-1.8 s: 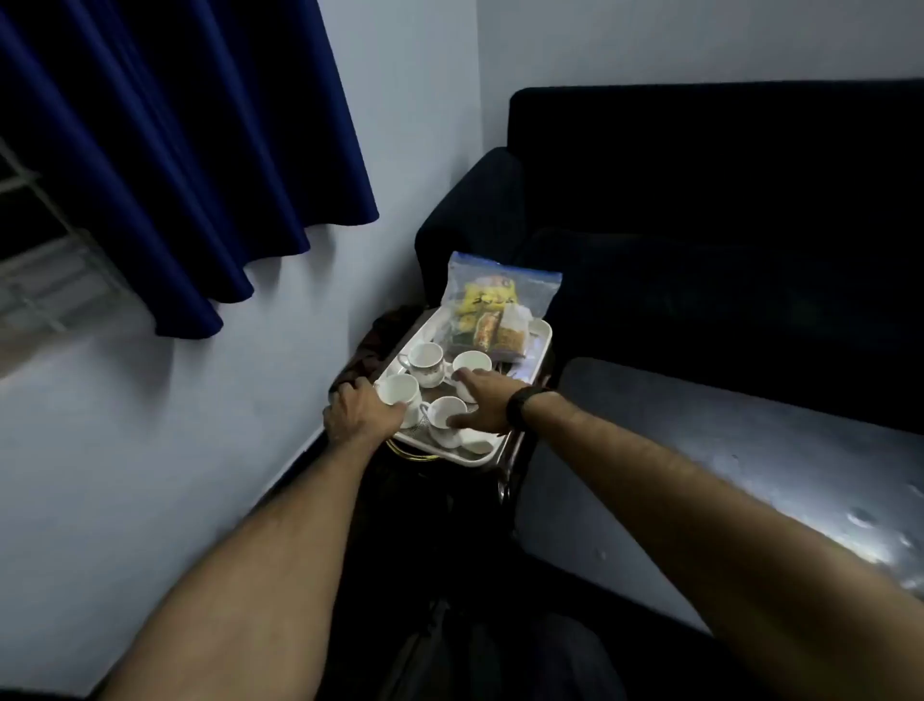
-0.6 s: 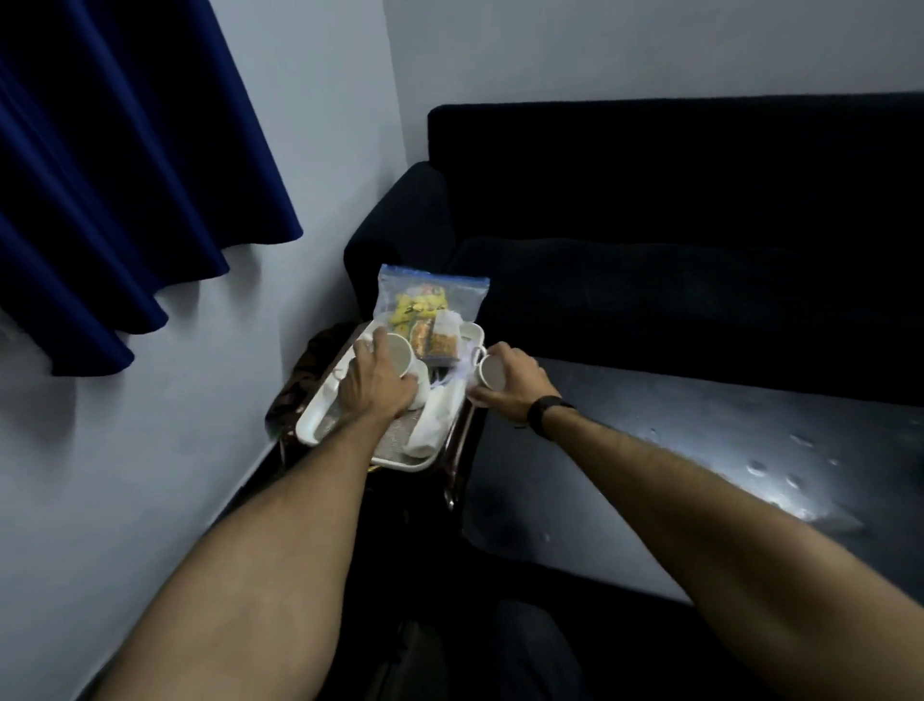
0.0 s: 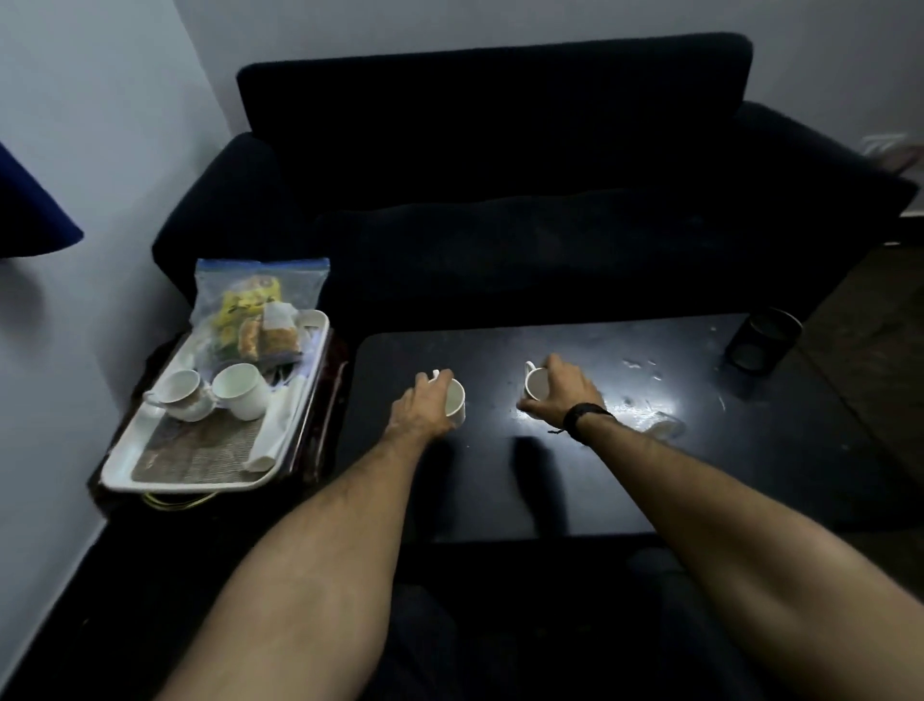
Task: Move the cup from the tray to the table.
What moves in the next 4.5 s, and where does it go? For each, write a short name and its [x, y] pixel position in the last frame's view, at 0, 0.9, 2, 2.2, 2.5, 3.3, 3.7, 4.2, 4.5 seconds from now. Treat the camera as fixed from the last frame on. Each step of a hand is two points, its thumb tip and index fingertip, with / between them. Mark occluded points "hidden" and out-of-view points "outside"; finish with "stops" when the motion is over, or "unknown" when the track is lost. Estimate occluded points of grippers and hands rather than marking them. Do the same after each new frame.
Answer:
plain white cup: [452, 399] [491, 409] [484, 407] stops
patterned white cup: [537, 384] [553, 399] [559, 404] stops
patterned white cup: [182, 395] [182, 395] [182, 395] [184, 389] [194, 383] [265, 326] [422, 319] [482, 351] [488, 360]
plain white cup: [240, 390] [240, 390] [240, 390] [240, 390] [236, 391] [342, 309] [523, 291] [542, 341] [539, 356]
left hand: [457, 420]/[448, 384] [491, 429]/[495, 388] [230, 387]/[193, 381] [193, 389]/[146, 397] [214, 389]/[164, 380] [276, 338]/[253, 304] [435, 325]/[419, 302] [495, 355]/[479, 336] [500, 365]/[490, 344]
right hand: [519, 405]/[545, 375] [534, 413]/[565, 387] [279, 397]/[295, 362] [245, 405]/[255, 353] [238, 417]/[225, 364] [324, 330]/[353, 293] [504, 305]/[538, 278] [525, 349]/[557, 329] [525, 366]/[554, 344]

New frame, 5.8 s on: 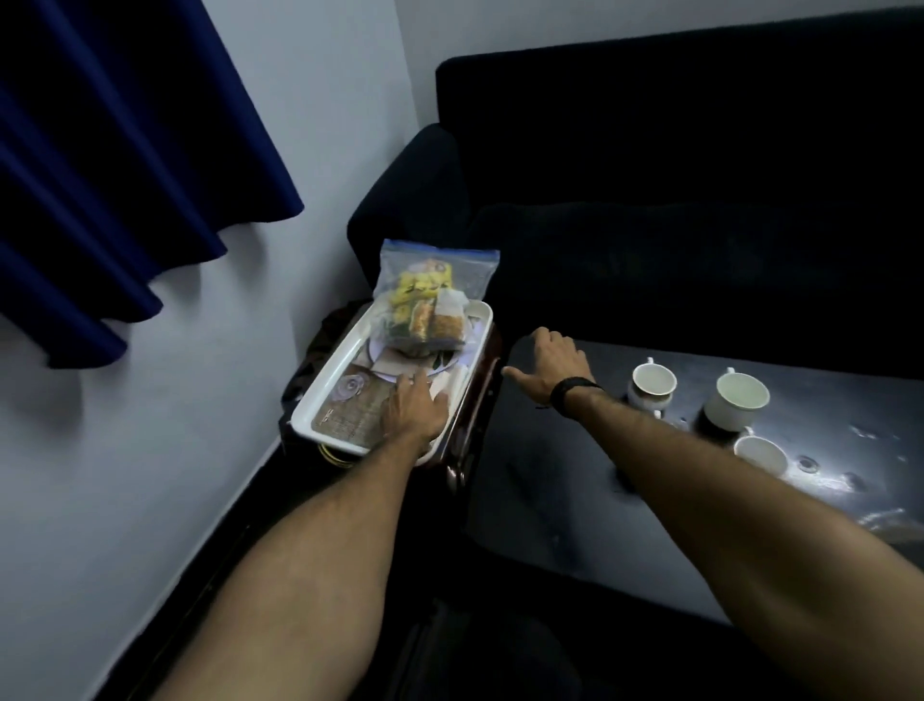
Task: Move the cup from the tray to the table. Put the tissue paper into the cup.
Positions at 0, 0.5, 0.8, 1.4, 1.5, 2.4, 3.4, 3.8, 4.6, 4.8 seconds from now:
folded white tissue paper: [443, 387] [442, 401] [461, 375] [703, 345] [763, 358] outside outside outside outside outside
left hand: [443, 391]/[423, 376] [433, 410]/[420, 412] [451, 384]/[446, 392] [646, 361]/[628, 372] [710, 378]/[692, 380] outside/[922, 435] [888, 481]/[866, 445] [905, 488]/[877, 446] [871, 473]/[841, 422] [769, 443]/[737, 399]
right hand: [504, 369]/[534, 344] [440, 405]/[470, 386] [474, 385]/[472, 390] [717, 356]/[717, 335] [783, 370]/[785, 338] outside outside outside outside [813, 421]/[848, 375]

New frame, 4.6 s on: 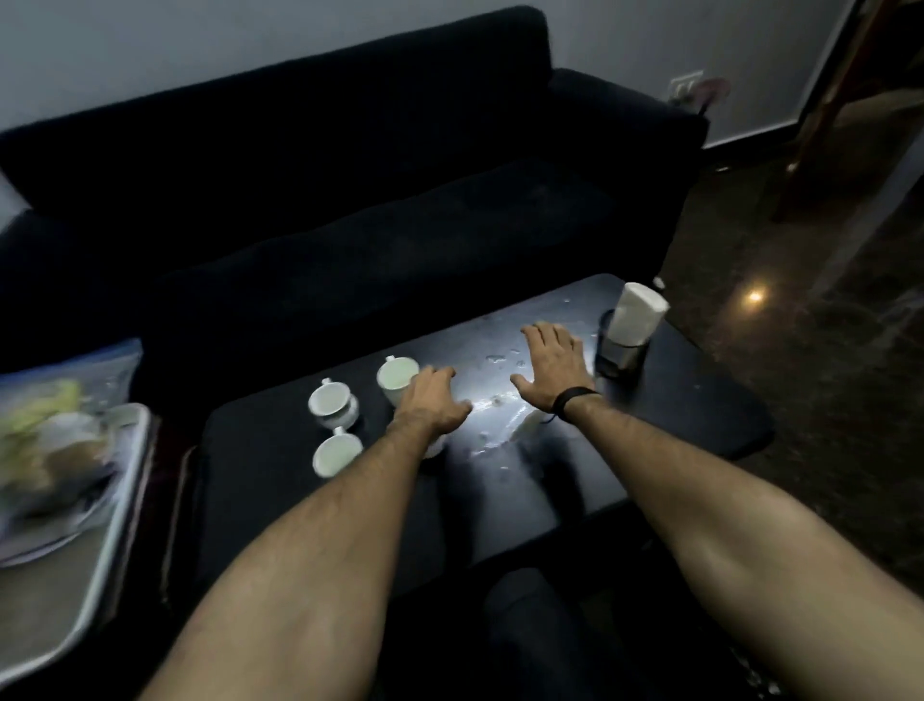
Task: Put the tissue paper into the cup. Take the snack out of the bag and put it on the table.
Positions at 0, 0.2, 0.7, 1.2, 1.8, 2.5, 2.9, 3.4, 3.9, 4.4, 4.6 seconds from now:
clear zip bag with blue seal: [61, 434] [61, 434] [61, 434] [61, 434] [76, 424] [222, 420] [249, 453] [243, 452] [234, 451] [235, 524] [230, 541]
yellow snack packet: [43, 409] [43, 409] [43, 409] [43, 409] [37, 415] [206, 414] [232, 444] [229, 437] [216, 435] [216, 489] [215, 517]
orange and dark red snack packet: [78, 456] [78, 456] [78, 456] [78, 456] hidden hidden [222, 502] [221, 489] hidden hidden hidden
green snack packet: [21, 469] [21, 469] [21, 469] [21, 469] [4, 482] [140, 448] [181, 491] [180, 494] hidden hidden hidden
left hand: [470, 402]/[449, 370] [393, 420]/[368, 393] [100, 515]/[59, 492] [103, 529]/[59, 528] [110, 531]/[64, 527] [133, 465]/[111, 461] [219, 511]/[161, 485] [222, 520]/[181, 499] [175, 496]/[174, 497] [186, 453]/[180, 482] [177, 465]/[188, 489]
right hand: [514, 377]/[527, 334] [426, 382]/[438, 333] [184, 467]/[192, 409] [69, 462]/[115, 431] [70, 464]/[78, 453] [203, 454]/[202, 438] [246, 524]/[256, 501] [243, 455]/[271, 438] [210, 491]/[218, 468] [205, 585]/[222, 558] [177, 528]/[220, 518]

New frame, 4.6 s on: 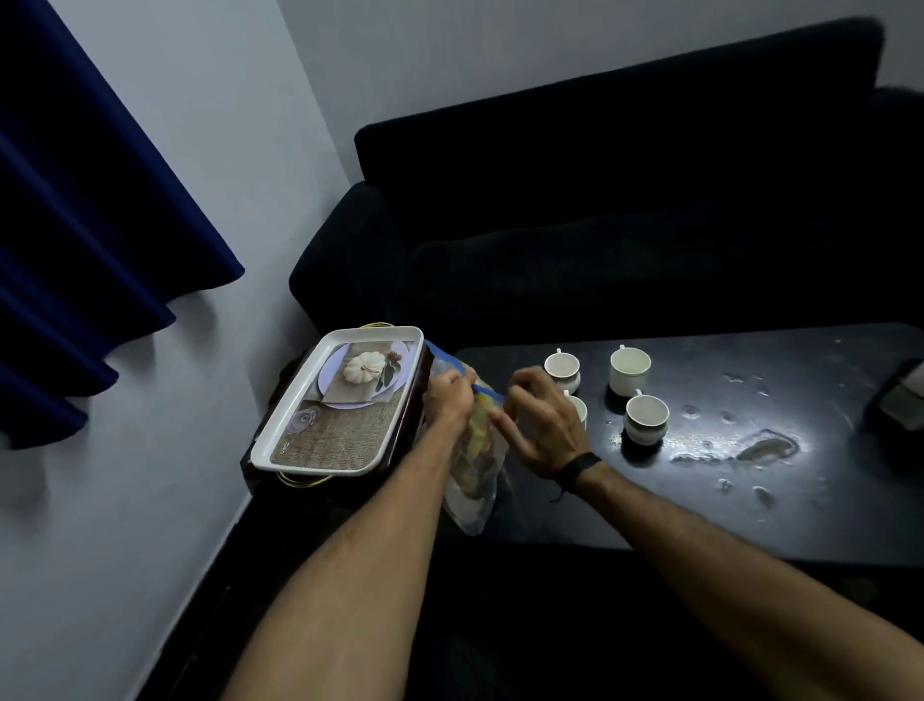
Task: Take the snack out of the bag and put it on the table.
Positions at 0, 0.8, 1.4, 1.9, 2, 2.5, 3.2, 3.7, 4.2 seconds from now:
yellow snack packet: [479, 419] hidden hidden hidden hidden hidden [474, 422] [480, 428] [490, 435]
left hand: [471, 370]/[474, 390] [483, 392]/[490, 416] [497, 420]/[501, 424] [479, 396]/[481, 419] [473, 396]/[475, 418] [463, 408]/[464, 432] [434, 416]/[423, 435] [387, 390]/[391, 408] [451, 434]/[426, 415]
right hand: [494, 404]/[513, 412] [495, 414]/[492, 409] [506, 407]/[502, 415] [489, 408]/[489, 414] [487, 407]/[485, 411] [494, 416]/[491, 424] [508, 397]/[511, 398] [543, 397]/[546, 391] [521, 420]/[529, 385]

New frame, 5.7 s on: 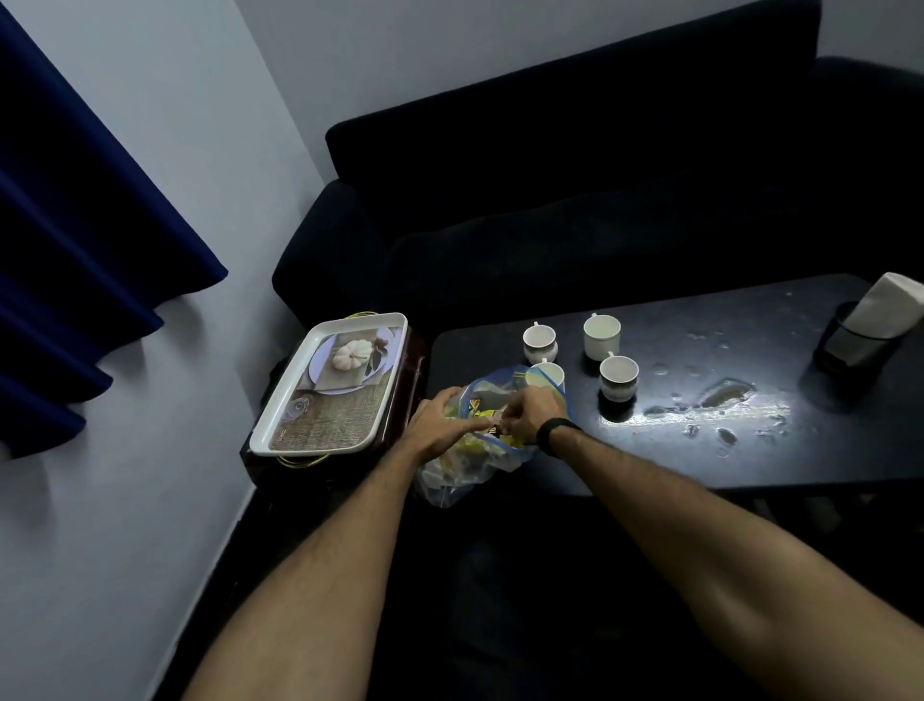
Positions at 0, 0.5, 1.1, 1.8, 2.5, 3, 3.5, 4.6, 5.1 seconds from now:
clear zip bag with blue seal: [484, 438] [490, 437] [487, 436] [467, 429] [459, 436] [482, 438] [471, 415] [434, 387] [443, 390]
yellow snack packet: [488, 422] [483, 428] [483, 430] [513, 347] [488, 374] stops
orange and dark red snack packet: hidden hidden [466, 455] [445, 456] [446, 458] [469, 429] [494, 397] [508, 419] [508, 419]
green snack packet: hidden hidden [440, 413] [408, 425] [412, 426] [438, 417] [428, 406] [388, 375] [443, 371]
left hand: [494, 417]/[461, 391] [436, 435]/[450, 453] [434, 423]/[443, 435] [398, 444]/[410, 447] [401, 443]/[417, 454] [425, 422]/[436, 443] [422, 416]/[421, 425] [373, 388]/[367, 378] [382, 386]/[378, 382]
right hand: [503, 422]/[508, 426] [504, 427]/[507, 404] [508, 413]/[508, 410] [516, 357]/[516, 339] [486, 365]/[502, 359] unknown

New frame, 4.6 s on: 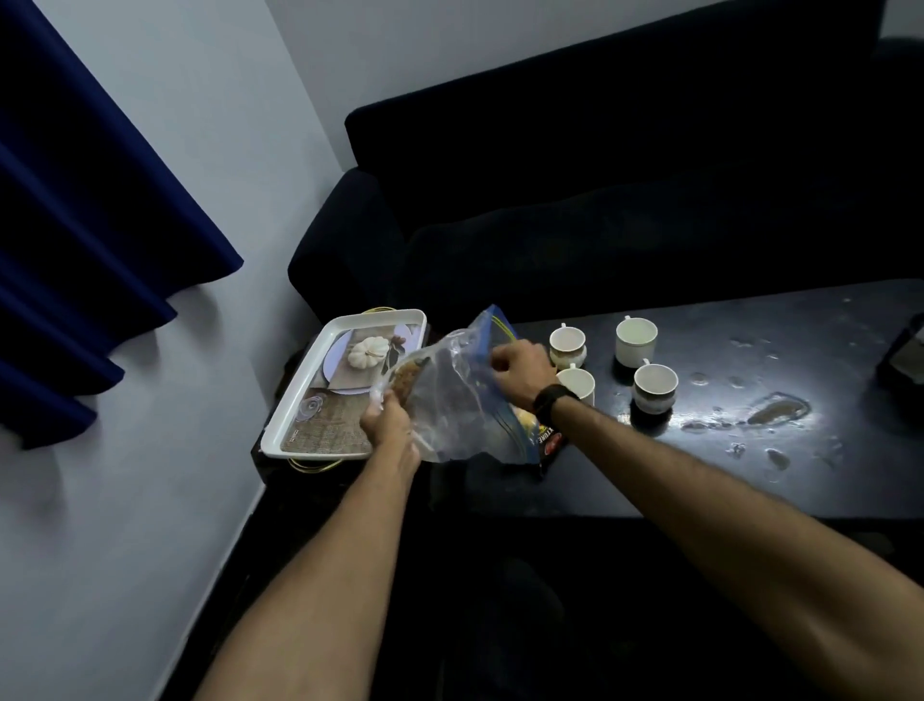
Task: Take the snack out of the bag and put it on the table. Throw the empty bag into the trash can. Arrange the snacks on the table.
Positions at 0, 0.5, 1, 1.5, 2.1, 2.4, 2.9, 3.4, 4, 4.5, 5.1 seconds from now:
clear zip bag with blue seal: [455, 395] [464, 396] [376, 369] [420, 366] [529, 344] [611, 351] [860, 360] outside outside outside hidden
green snack packet: [406, 377] [464, 376] [505, 366] [479, 410] stops
left hand: [390, 393]/[384, 381] [400, 391]/[395, 386] [323, 412]/[323, 405] [367, 405]/[372, 403] [524, 364]/[513, 349] [618, 327]/[589, 333] [890, 392]/[889, 370] outside outside outside [807, 470]/[782, 428]
right hand: [479, 360]/[485, 370] [499, 364]/[495, 362] [517, 371]/[520, 373] [492, 416]/[489, 409] [571, 338]/[573, 291] [638, 357]/[620, 338] [847, 411]/[872, 353] outside outside outside [884, 502]/[877, 477]

